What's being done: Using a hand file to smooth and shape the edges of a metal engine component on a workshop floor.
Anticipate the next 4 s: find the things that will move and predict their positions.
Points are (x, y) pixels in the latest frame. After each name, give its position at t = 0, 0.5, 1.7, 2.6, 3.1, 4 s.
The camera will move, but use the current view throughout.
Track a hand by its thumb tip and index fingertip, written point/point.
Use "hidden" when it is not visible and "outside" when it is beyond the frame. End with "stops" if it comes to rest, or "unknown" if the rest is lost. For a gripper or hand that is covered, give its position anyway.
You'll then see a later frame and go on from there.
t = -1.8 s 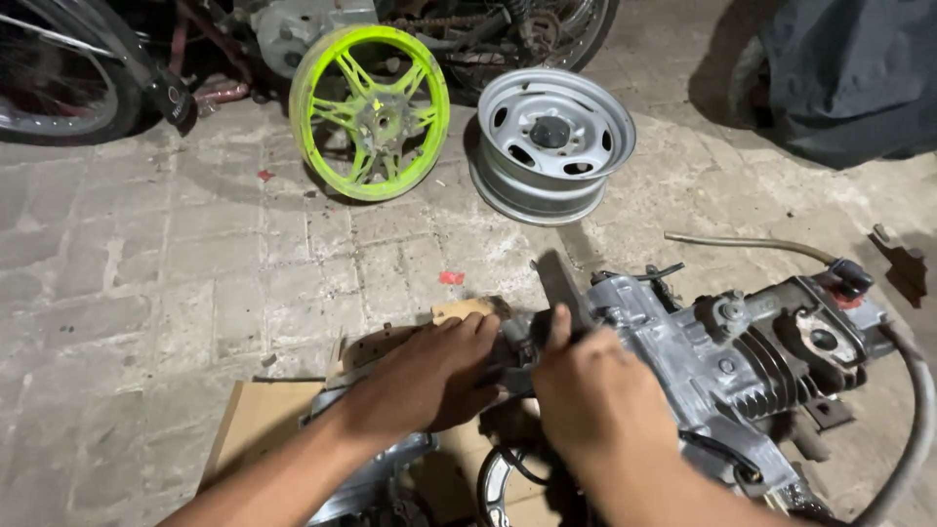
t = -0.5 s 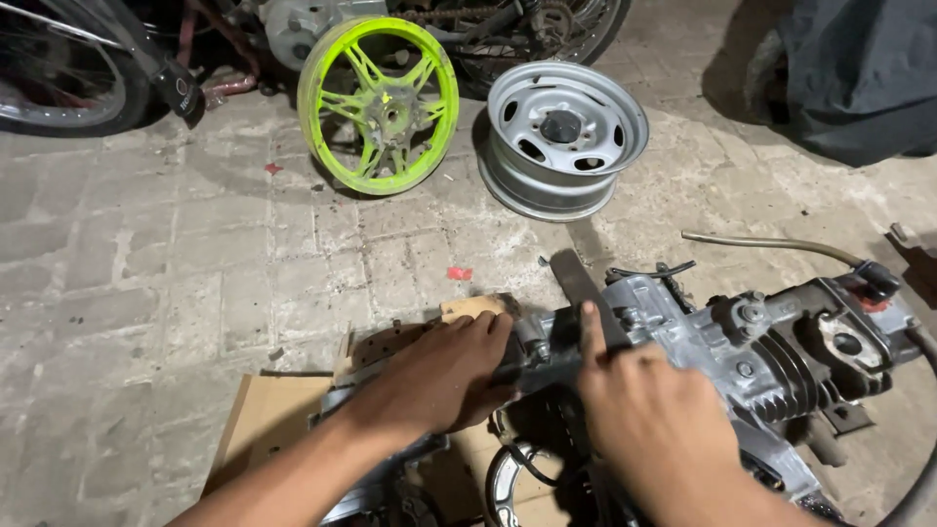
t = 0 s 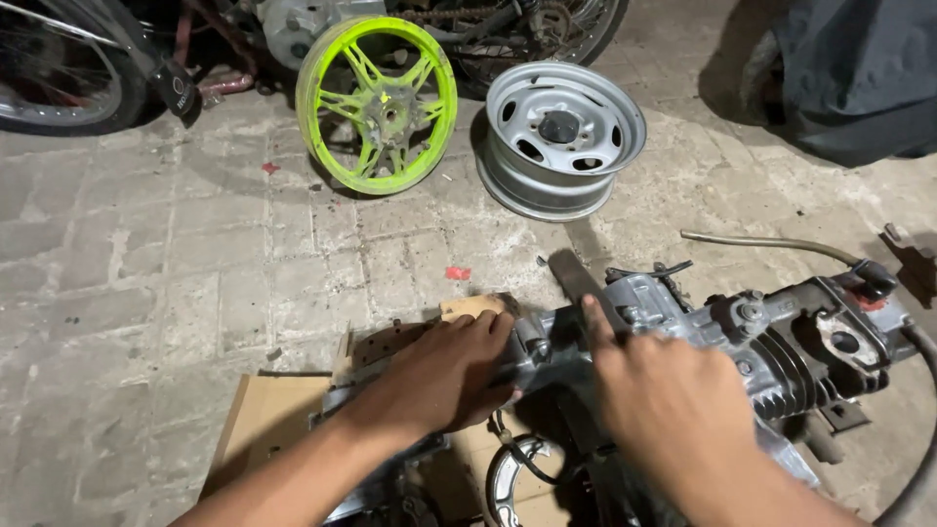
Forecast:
wooden-handled wire brush: (591, 307) (600, 304) (588, 293) (609, 362) (560, 409) (550, 418)
left hand: (501, 387)/(508, 326) (495, 383)/(508, 325) (513, 392)/(522, 367) (483, 390)/(486, 351) (517, 349)/(501, 345) (523, 350)/(496, 351)
right hand: (610, 350)/(605, 292) (613, 337)/(621, 288) (600, 318)/(598, 273) (663, 427)/(636, 360) (596, 414)/(600, 416) (595, 412)/(565, 390)

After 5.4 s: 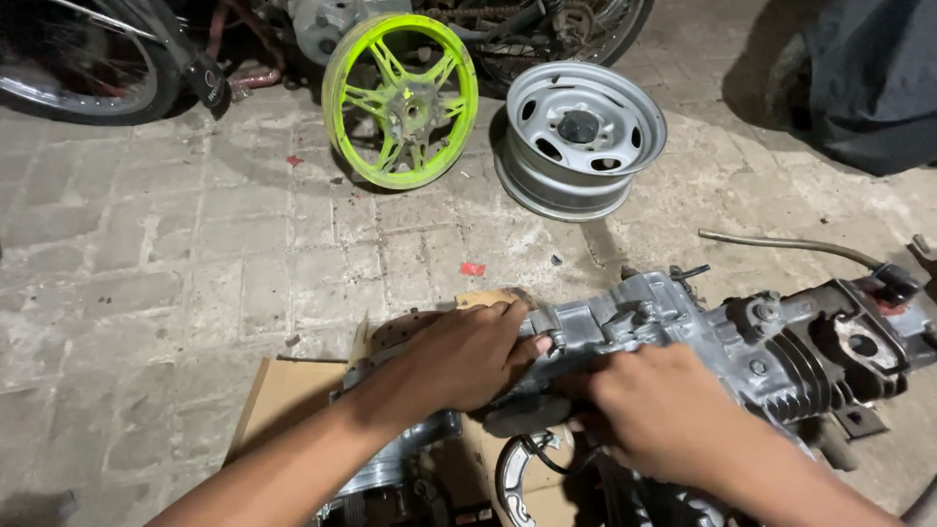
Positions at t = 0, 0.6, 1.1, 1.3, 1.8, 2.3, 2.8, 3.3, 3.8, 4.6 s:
wooden-handled wire brush: (559, 405) (579, 400) (576, 403) (550, 408) (552, 406) (548, 404) (559, 404) (554, 408) (557, 408) (521, 421)
right hand: (593, 424)/(617, 400) (606, 419)/(648, 409) (592, 417)/(644, 412) (574, 420)/(582, 398) (578, 416)/(606, 410) (580, 414)/(552, 377) (587, 414)/(590, 392) (585, 414)/(563, 392) (583, 414)/(566, 385) (564, 429)/(547, 409)

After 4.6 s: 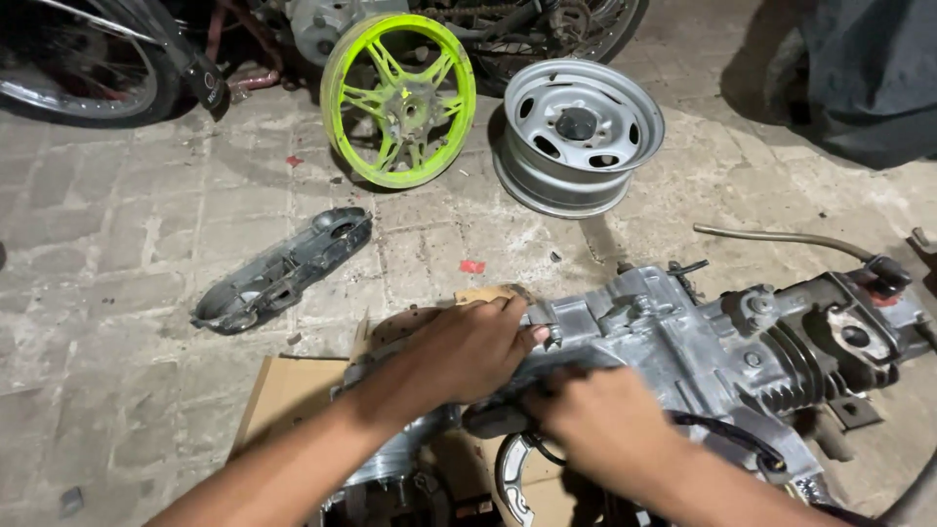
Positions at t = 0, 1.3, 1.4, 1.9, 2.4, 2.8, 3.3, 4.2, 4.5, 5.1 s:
wooden-handled wire brush: (518, 414) (732, 356) (729, 360) (710, 358) (793, 349) (832, 388) (732, 354) (709, 332) (750, 317) (746, 325)
left hand: (537, 329)/(513, 328) (532, 351)/(515, 321) (535, 359)/(515, 310) (522, 373)/(516, 321) (519, 382)/(522, 297) (527, 370)/(518, 317) (526, 371)/(519, 316) (522, 372)/(523, 326) (526, 369)/(523, 307) (527, 366)/(510, 332)
right hand: (560, 421)/(544, 402) (780, 376)/(777, 345) (774, 376)/(771, 345) (738, 381)/(717, 322) (813, 358)/(819, 335) (839, 317)/(888, 312) (755, 295)/(789, 335) (732, 260)/(772, 314) (801, 246)/(800, 258) (791, 270)/(772, 288)

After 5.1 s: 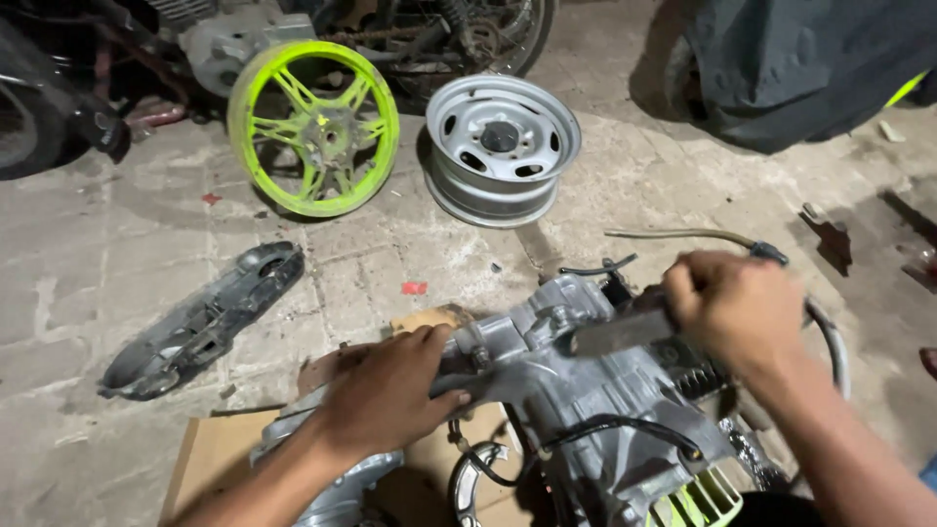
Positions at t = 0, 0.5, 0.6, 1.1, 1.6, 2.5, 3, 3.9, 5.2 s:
wooden-handled wire brush: (659, 325) (661, 326) (617, 342) (584, 359) (585, 356) (621, 340) (607, 347) (650, 336) (669, 329)
left hand: (458, 393)/(439, 360) (459, 393)/(444, 353) (458, 392)/(444, 357) (451, 397)/(444, 360) (452, 394)/(445, 351) (465, 395)/(449, 351) (455, 393)/(445, 365) (455, 394)/(447, 338) (459, 387)/(444, 332)
right hand: (690, 269)/(677, 287) (693, 267)/(689, 281) (648, 282)/(643, 304) (593, 294)/(611, 316) (595, 288)/(607, 295) (656, 271)/(650, 278) (634, 281)/(641, 310) (674, 265)/(676, 284) (670, 344)/(681, 323)

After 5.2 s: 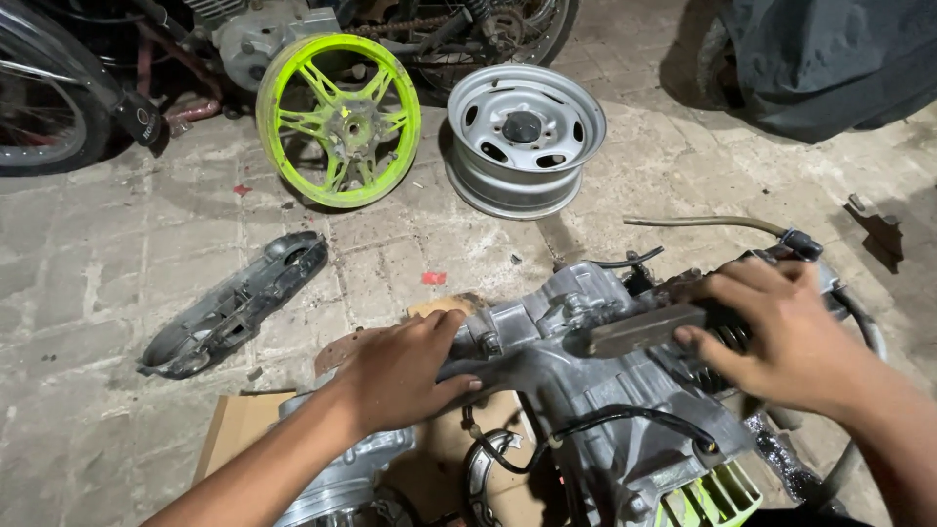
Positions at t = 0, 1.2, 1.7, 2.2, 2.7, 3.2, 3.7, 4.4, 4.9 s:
wooden-handled wire brush: (685, 319) (656, 313) (728, 291) (664, 307) (630, 338) (725, 284) (684, 299) (691, 299) (649, 313)
left hand: (468, 375)/(454, 321) (478, 375)/(452, 324) (474, 377)/(451, 325) (475, 382)/(451, 340) (472, 380)/(451, 338) (475, 380)/(450, 340) (477, 379)/(450, 334) stops
right hand: (686, 335)/(698, 314) (637, 352)/(664, 316) (718, 321)/(754, 277) (648, 351)/(672, 295) (618, 381)/(638, 324) (712, 308)/(766, 275) (667, 342)/(699, 293) (672, 340)/(710, 292) (629, 359)/(660, 302)

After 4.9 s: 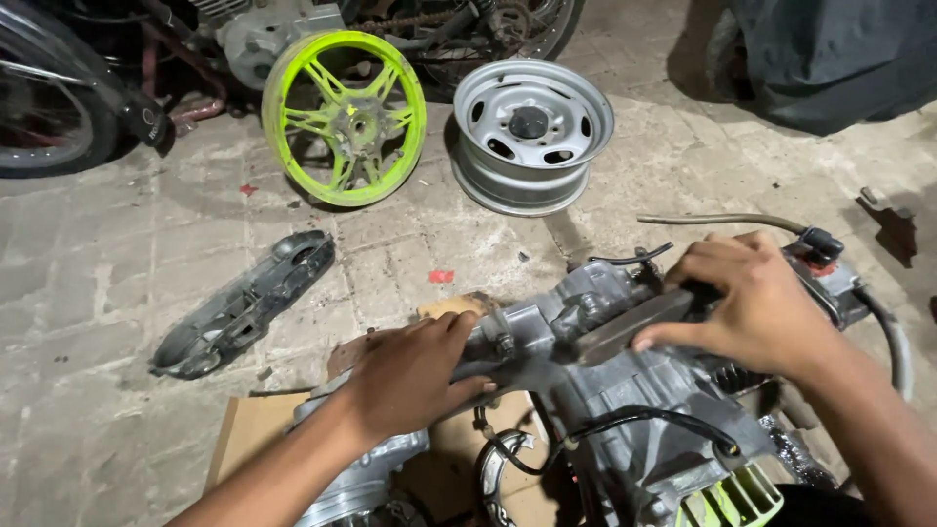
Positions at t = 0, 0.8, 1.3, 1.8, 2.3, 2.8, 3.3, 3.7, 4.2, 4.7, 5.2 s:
wooden-handled wire brush: (662, 310) (707, 274) (669, 298) (664, 295) (629, 321) (716, 285) (653, 337) (636, 340) (670, 328) (616, 342) (646, 340)
right hand: (641, 357)/(673, 300) (690, 307)/(737, 253) (654, 340)/(682, 283) (646, 335)/(667, 281) (608, 365)/(649, 308) (707, 298)/(741, 284) (638, 380)/(678, 320) (623, 376)/(654, 321) (648, 363)/(687, 314) (593, 373)/(641, 334) (626, 368)/(652, 325)

